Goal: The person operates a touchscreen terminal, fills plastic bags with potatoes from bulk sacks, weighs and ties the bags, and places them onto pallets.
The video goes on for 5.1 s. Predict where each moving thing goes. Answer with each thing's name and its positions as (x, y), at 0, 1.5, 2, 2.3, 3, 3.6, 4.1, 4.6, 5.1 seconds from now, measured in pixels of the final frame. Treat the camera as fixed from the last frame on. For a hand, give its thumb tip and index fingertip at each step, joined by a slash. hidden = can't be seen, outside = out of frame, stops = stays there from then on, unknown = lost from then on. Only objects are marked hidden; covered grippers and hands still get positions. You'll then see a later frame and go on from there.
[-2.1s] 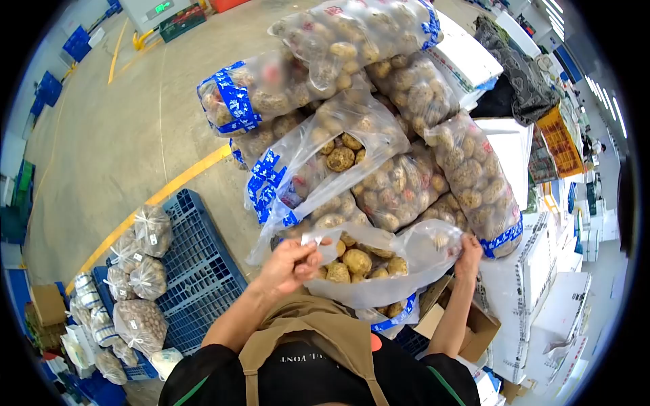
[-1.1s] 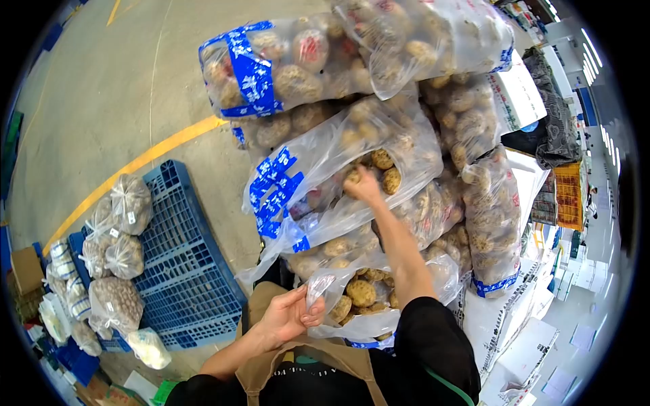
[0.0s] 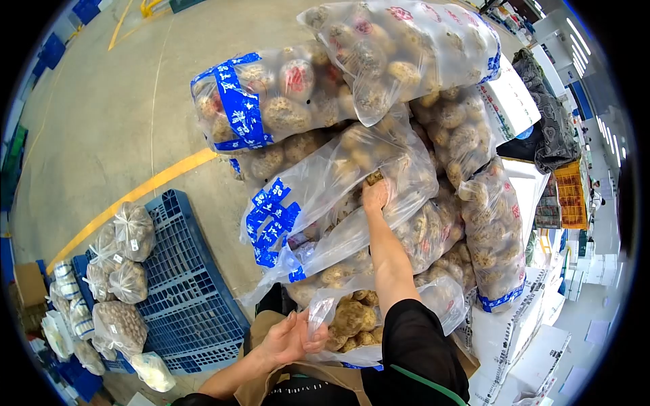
clear plastic bag of potatoes: (361, 320) (390, 339) (367, 334) (360, 329) (390, 345) (382, 361) outside hidden hidden
yellow-brown potato: (374, 179) (402, 314) hidden hidden hidden hidden hidden hidden hidden
large yellow potato: hidden hidden (357, 185) (365, 198) (394, 248) hidden hidden hidden hidden
left hand: (290, 309)/(327, 311) (307, 328)/(347, 325) (290, 334)/(329, 329) (294, 325)/(333, 321) (303, 332)/(336, 327) (326, 365)/(332, 370) outside unknown
right hand: (365, 181)/(378, 180) (392, 329)/(389, 305) (346, 188)/(360, 171) (342, 178)/(364, 167) (399, 270)/(387, 236) (440, 316)/(439, 313) outside unknown

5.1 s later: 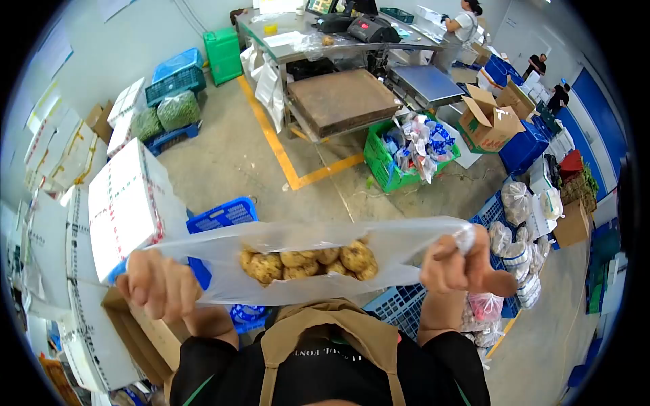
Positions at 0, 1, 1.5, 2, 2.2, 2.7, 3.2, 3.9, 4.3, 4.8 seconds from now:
clear plastic bag of potatoes: (308, 262) (340, 31) (347, 46) (343, 48) (343, 49) (338, 46) (334, 47) (340, 48) (338, 52) (348, 76)
oblong mottled potato: (327, 41) (327, 41) (327, 41) (327, 41) (327, 41) (327, 41) (323, 27) hidden hidden hidden
left hand: (113, 277)/(139, 300) outside/(322, 1) (322, 27)/(333, 32) (328, 27)/(335, 36) (329, 26)/(335, 36) (322, 32)/(328, 37) (313, 35)/(315, 39) (322, 29)/(324, 31) (318, 29)/(323, 34) (354, 102)/(350, 103)
right hand: (520, 285)/(438, 248) (401, 5)/(380, 9) (380, 26)/(373, 32) (365, 32)/(367, 36) (365, 34)/(370, 37) (326, 23)/(333, 17) (324, 26)/(325, 26) (360, 75)/(367, 71) (351, 64)/(355, 62) (334, 180)/(349, 177)

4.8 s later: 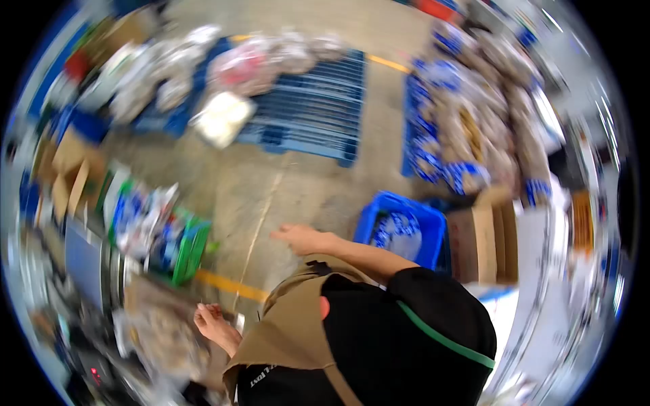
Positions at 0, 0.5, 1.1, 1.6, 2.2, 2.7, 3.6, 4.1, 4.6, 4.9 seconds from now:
large pale oval potato: hidden hidden (485, 109) (487, 113) (488, 104) (483, 126) (381, 92) (304, 240) (187, 334) (125, 392)
large dirt-speckled potato: hidden hidden hidden hidden (483, 135) (485, 142) (369, 84) (283, 200) (182, 285) (116, 343)
left hand: (199, 306)/(204, 309) (324, 139)/(323, 149) (426, 90)/(424, 89) (477, 127)/(478, 117) (486, 112)/(480, 112) (468, 132)/(467, 126) (371, 96)/(352, 92) (311, 254)/(300, 251) (216, 369)/(217, 381) outside
right hand: (294, 245)/(275, 238) (396, 217)/(394, 211) (461, 143)/(467, 144) (478, 135)/(480, 148) (488, 137)/(484, 136) (492, 145)/(486, 145) (378, 122)/(356, 112) (310, 213)/(285, 224) (183, 272)/(173, 302) (107, 330)/(112, 351)

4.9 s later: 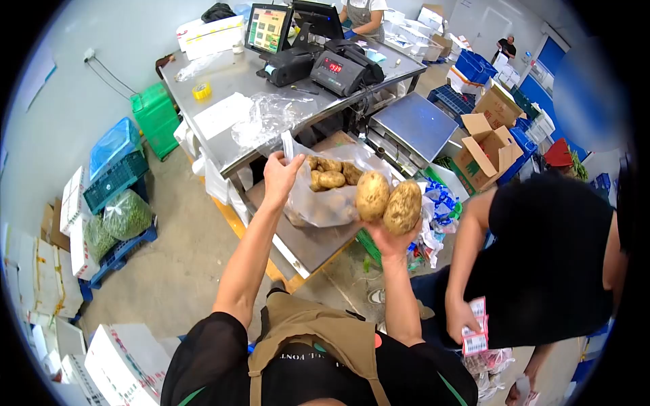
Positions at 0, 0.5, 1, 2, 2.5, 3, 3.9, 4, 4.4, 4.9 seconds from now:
clear plastic bag of potatoes: (327, 187) (325, 155) (309, 140) (271, 72) (307, 116) (308, 126) (323, 160) stops
yellow oval potato: hidden hidden hidden hidden hidden (310, 199) (267, 129) (267, 130) (256, 116) (255, 121)
left hand: (300, 158)/(285, 155) (275, 137)/(294, 136) (270, 139)/(292, 141) (272, 94)/(274, 92) (285, 132)/(285, 135) (280, 119)/(284, 116) (221, 110)/(224, 110) (218, 109)/(220, 109) (228, 91)/(229, 81) (242, 83)/(247, 77)
right hand: (423, 217)/(396, 188) (298, 181)/(304, 166) (309, 142)/(313, 144) (284, 55)/(279, 58) (323, 169)/(324, 170) (303, 179)/(314, 161) (259, 120)/(268, 113) (257, 119)/(265, 110) (231, 100)/(231, 103) (234, 70)/(235, 78)

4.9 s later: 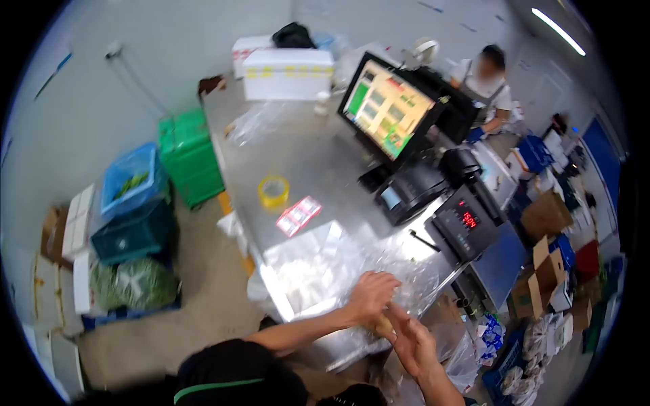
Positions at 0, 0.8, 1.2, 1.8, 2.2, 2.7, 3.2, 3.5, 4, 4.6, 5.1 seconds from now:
strip of three red-bordered barcode labels: (299, 216) (299, 216) (299, 216) (299, 216) (299, 216) (299, 216) (299, 216) (299, 216) (300, 215) (300, 212) (323, 253)
left hand: (395, 300)/(401, 282) (279, 129)/(288, 134) (280, 138)/(283, 141) (280, 138)/(283, 141) (280, 136)/(283, 140) (284, 133)/(286, 141) (285, 138)/(288, 144) (287, 178)/(290, 182) (279, 217)/(280, 219) (283, 217)/(282, 220) (280, 230)/(280, 233)
right hand: (412, 318)/(394, 304) (333, 151)/(340, 138) (337, 108)/(342, 96) (317, 129)/(322, 117) (306, 160)/(313, 151) (346, 185)/(353, 176) (332, 258)/(340, 256) (324, 264)/(331, 262) (302, 226)/(303, 229) (303, 222)/(301, 226) (324, 257)/(324, 257)

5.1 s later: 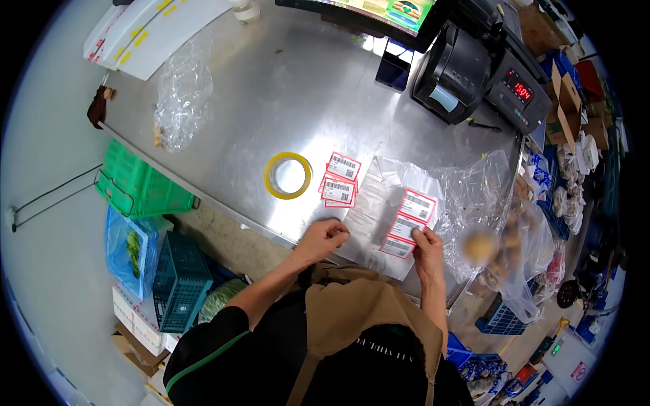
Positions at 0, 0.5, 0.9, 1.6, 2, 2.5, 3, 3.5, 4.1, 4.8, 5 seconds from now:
strip of three red-bordered barcode labels: (408, 223) (428, 248) stops
left hand: (347, 236)/(346, 235) (327, 214)/(321, 207) (327, 214)/(323, 208) (255, 149)/(256, 143) (251, 148)/(250, 144) (250, 150)/(248, 145) (249, 139)/(245, 135) (246, 122)/(249, 122) (432, 111)/(426, 94) (436, 103)/(438, 100) (435, 102)/(436, 99)
right hand: (414, 232)/(411, 226) (437, 253)/(434, 251) (439, 257)/(442, 252) (456, 258)/(460, 258) (450, 256)/(453, 261) (449, 242)/(452, 248) (443, 221)/(444, 236) (444, 224)/(445, 224) (466, 140)/(473, 130) (439, 106)/(443, 106) (447, 100)/(451, 99)

